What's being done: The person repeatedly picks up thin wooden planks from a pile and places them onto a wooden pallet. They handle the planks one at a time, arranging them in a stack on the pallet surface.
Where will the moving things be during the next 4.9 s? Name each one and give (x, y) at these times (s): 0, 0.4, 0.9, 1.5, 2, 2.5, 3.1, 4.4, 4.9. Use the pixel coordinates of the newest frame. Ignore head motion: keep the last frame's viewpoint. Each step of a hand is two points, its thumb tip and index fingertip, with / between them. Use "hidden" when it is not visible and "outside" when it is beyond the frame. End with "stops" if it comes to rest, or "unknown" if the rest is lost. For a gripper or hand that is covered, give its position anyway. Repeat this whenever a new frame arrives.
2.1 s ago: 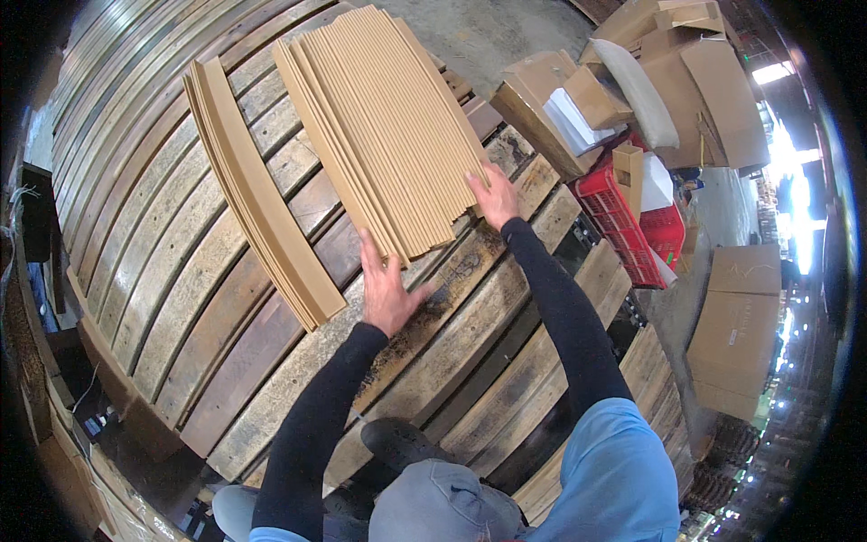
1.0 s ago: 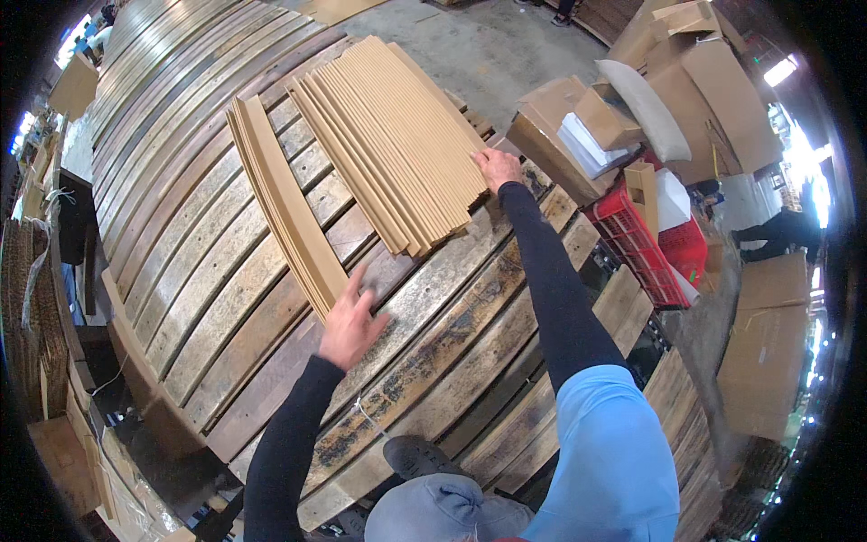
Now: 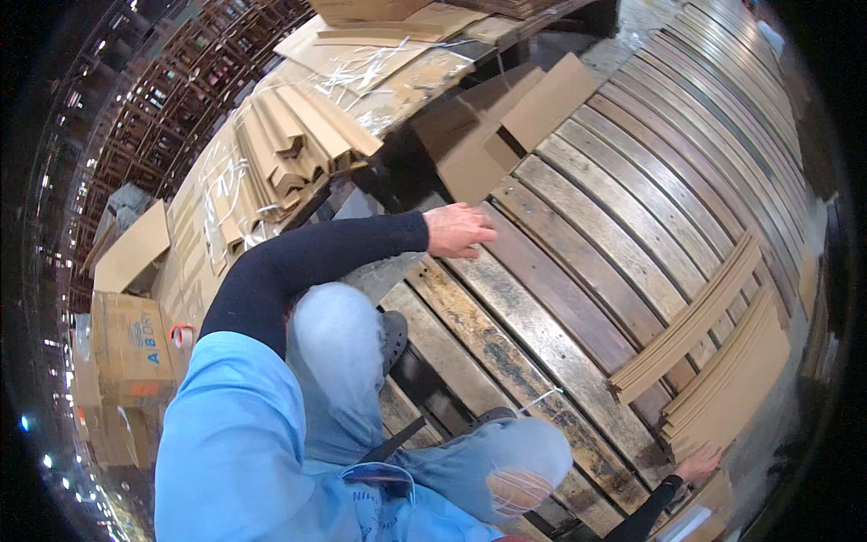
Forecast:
bundle of cardboard edge protectors: (312, 122) (312, 122) (298, 128) (309, 131) (329, 136) (333, 144) (329, 139) (518, 79) (577, 24)
long single cardboard edge protector: (339, 118) (339, 118) (339, 118) (339, 119) (369, 102) (360, 117) (361, 98) stops
left hand: (473, 256)/(485, 239) (322, 197)/(307, 181) (294, 219)/(289, 206) (338, 159)/(360, 159) (351, 159)/(375, 157) (345, 158)/(370, 159) (343, 169)/(367, 171) (525, 136)/(541, 93) (584, 144)/(579, 112)
right hand: (710, 442)/(722, 445) (691, 327)/(708, 316) (352, 165)/(379, 129) (355, 171)/(376, 146) (396, 114)/(397, 125) (382, 161)/(421, 158) (340, 190)/(354, 183) (518, 196)/(543, 148) (528, 201)/(551, 194)

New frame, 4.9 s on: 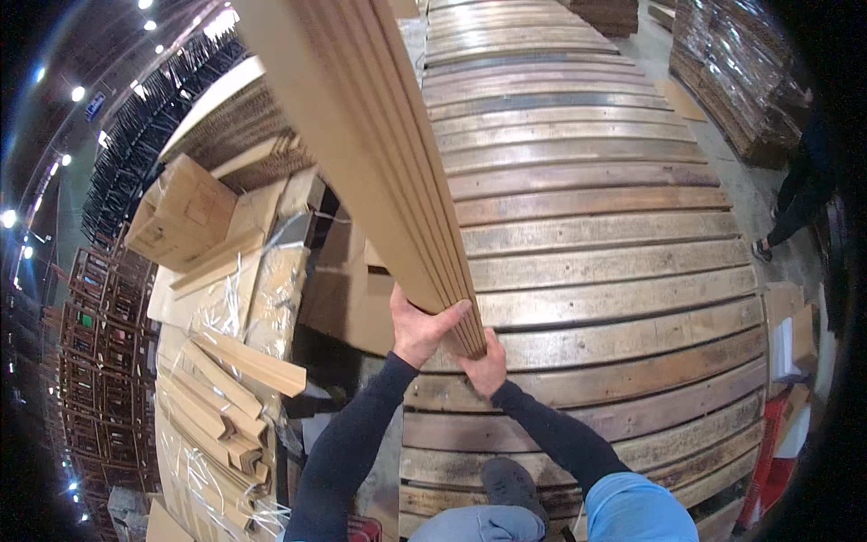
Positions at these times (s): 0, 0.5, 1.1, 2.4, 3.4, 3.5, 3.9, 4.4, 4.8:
bundle of cardboard edge protectors: (373, 163) (571, 191) (594, 167) stops
thick bundle of cardboard edge protectors: hidden hidden hidden (188, 458) (166, 460) (190, 456) (248, 475) (371, 407) (558, 186)
left hand: (464, 301)/(437, 266) (512, 312)/(486, 281) (398, 420)/(386, 399) (242, 459)/(243, 462) (212, 451)/(228, 429) (218, 452)/(231, 432) (186, 486)/(196, 452) (267, 412)/(238, 270) (533, 270)/(514, 240)
right hand: (453, 355)/(467, 332) (591, 276)/(585, 263) (614, 230)/(623, 222) (267, 459)/(279, 433) (296, 482)/(285, 438) (343, 486)/(322, 447) (398, 479)/(359, 453) (463, 360)/(464, 320) (510, 348)/(544, 304)

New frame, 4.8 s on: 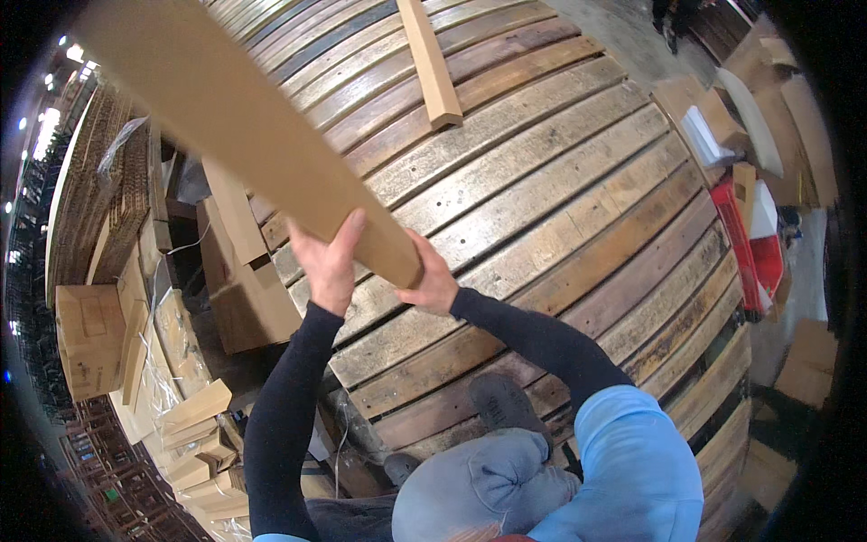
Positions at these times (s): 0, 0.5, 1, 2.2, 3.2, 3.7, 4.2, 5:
thick bundle of cardboard edge protectors: (257, 135) (426, 36) (442, 31) (257, 445) hidden hidden hidden hidden
bundle of cardboard edge protectors: hidden hidden hidden (200, 509) (171, 447) (438, 79) (441, 173) (441, 173)
left hand: (364, 211)/(333, 188) (390, 285)/(368, 261) (331, 350)/(315, 326) (277, 488)/(278, 476) (227, 429)/(237, 433) (346, 480)/(346, 476) (288, 541)/outside outside
right hand: (404, 288)/(414, 226) (443, 84)/(452, 73) (464, 66)/(484, 64) (238, 448)/(222, 440) (394, 480)/(350, 423) (503, 134)/(503, 112) (406, 207)/(397, 174) (256, 481)/(240, 467)

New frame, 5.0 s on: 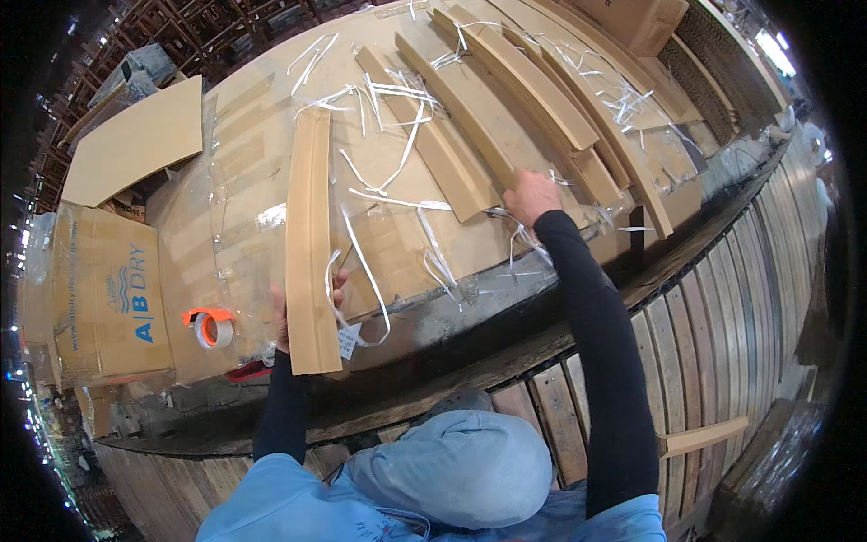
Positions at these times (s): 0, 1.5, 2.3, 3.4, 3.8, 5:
thin stack of cardboard edge protectors: (310, 244) (741, 308) (699, 353) (673, 426) (673, 449) (707, 435)
short cardboard edge protector: (431, 140) (409, 109) (334, 143) (682, 402) (662, 428) hidden
white plastic strap: (355, 278) (381, 135) (391, 206) (621, 436) (623, 272) hidden
left hand: (266, 285)/(322, 256) (486, 175)/(447, 142) (306, 160)/(366, 152) (668, 422)/(668, 392) (590, 276)/(599, 268) (633, 500)/(652, 478)
right hand: (500, 194)/(517, 175) (638, 372)/(677, 335) (625, 402)/(664, 359) (640, 459)/(663, 421) (630, 458)/(646, 449) (612, 482)/(644, 486)

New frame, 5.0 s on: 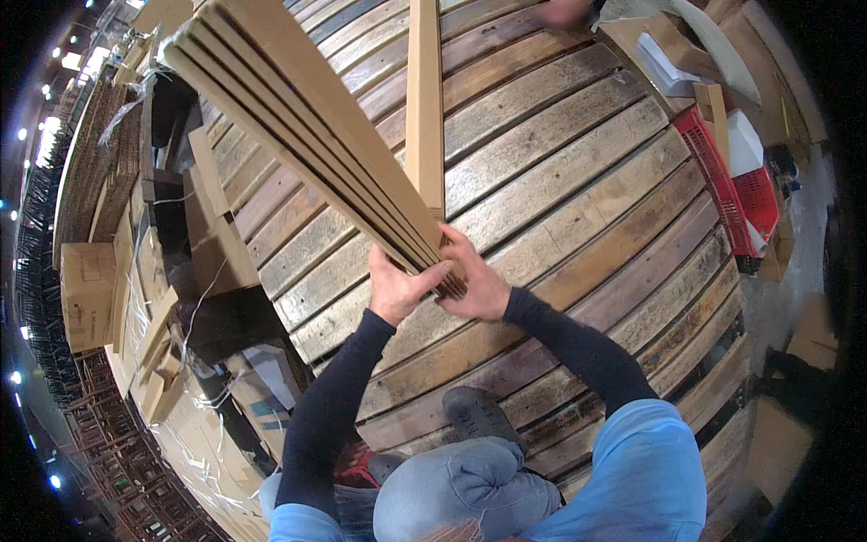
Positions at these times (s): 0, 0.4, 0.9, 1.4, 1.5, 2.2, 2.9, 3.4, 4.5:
thin stack of cardboard edge protectors: (325, 149) (398, 94) (454, 120) (103, 361) (103, 361) (103, 361) hidden hidden hidden
nested stack of cardboard edge protectors: (151, 401) (151, 401) (151, 401) (147, 397) (155, 386) (171, 394) (189, 270) (209, 248) (280, 220)
single cardboard edge protector: hidden hidden (164, 350) (164, 350) (175, 342) (183, 360) (351, 127) (508, 100) (508, 100)
single cardboard edge protector: hidden hidden hidden hidden hidden hidden (289, 193) (289, 193) (513, 126)
single cardboard edge protector: hidden hidden hidden hidden hidden hidden (241, 274) (230, 254) (307, 225)
left hand: (451, 270)/(422, 225) (490, 161)/(439, 119) (183, 337)/(178, 350) (165, 375)/(170, 371) (173, 372)/(175, 369) (227, 372)/(227, 350) (247, 282)/(263, 257) (266, 326)/(277, 301) (296, 350)/(304, 328)
right hand: (438, 293)/(436, 240) (546, 151)/(536, 135) (545, 129)/(560, 118) (295, 99)/(287, 80) (235, 150)/(223, 131) (210, 364)/(212, 353) (390, 162)/(390, 155) (436, 159)/(479, 126) (539, 184)/(560, 158)

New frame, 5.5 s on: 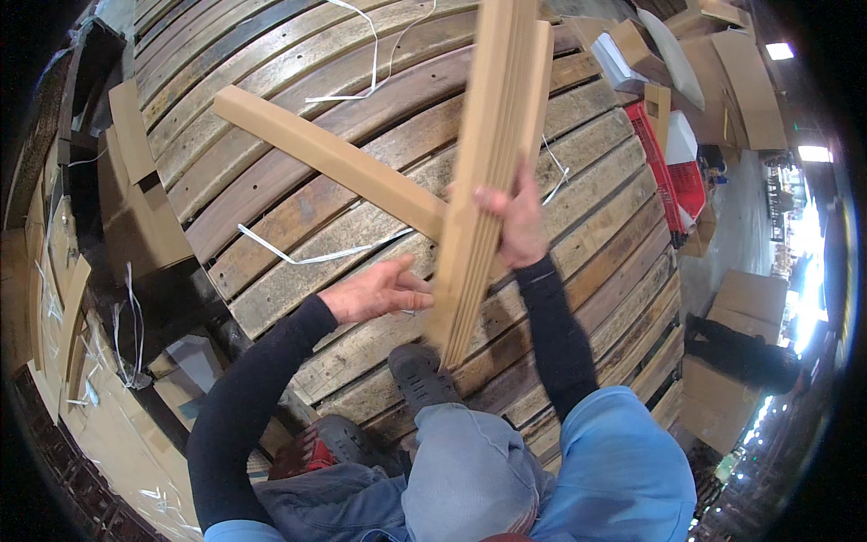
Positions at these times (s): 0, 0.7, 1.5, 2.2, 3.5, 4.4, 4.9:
long single cardboard edge protector: (72, 312) (72, 312) (72, 312) (78, 371) (340, 170) hidden hidden
nested stack of cardboard edge protectors: (485, 169) (541, 117) (483, 26) (483, 26) (483, 26) hidden hidden
long cardboard edge protector strips: (41, 288) (41, 288) (41, 288) (41, 288) (41, 288) (40, 292) (73, 305)
left hand: (420, 301)/(419, 267) (315, 266)/(304, 252) (140, 384)/(138, 396) (147, 381)/(152, 391) (137, 367)/(122, 368) (94, 303)/(100, 316) (95, 301)/(95, 310)
right hand: (480, 186)/(490, 145) (524, 172)/(558, 143) (172, 190)/(138, 161) (108, 319)/(95, 302) (450, 264)/(451, 202) (36, 242)/(28, 228) (61, 304)/(67, 301)

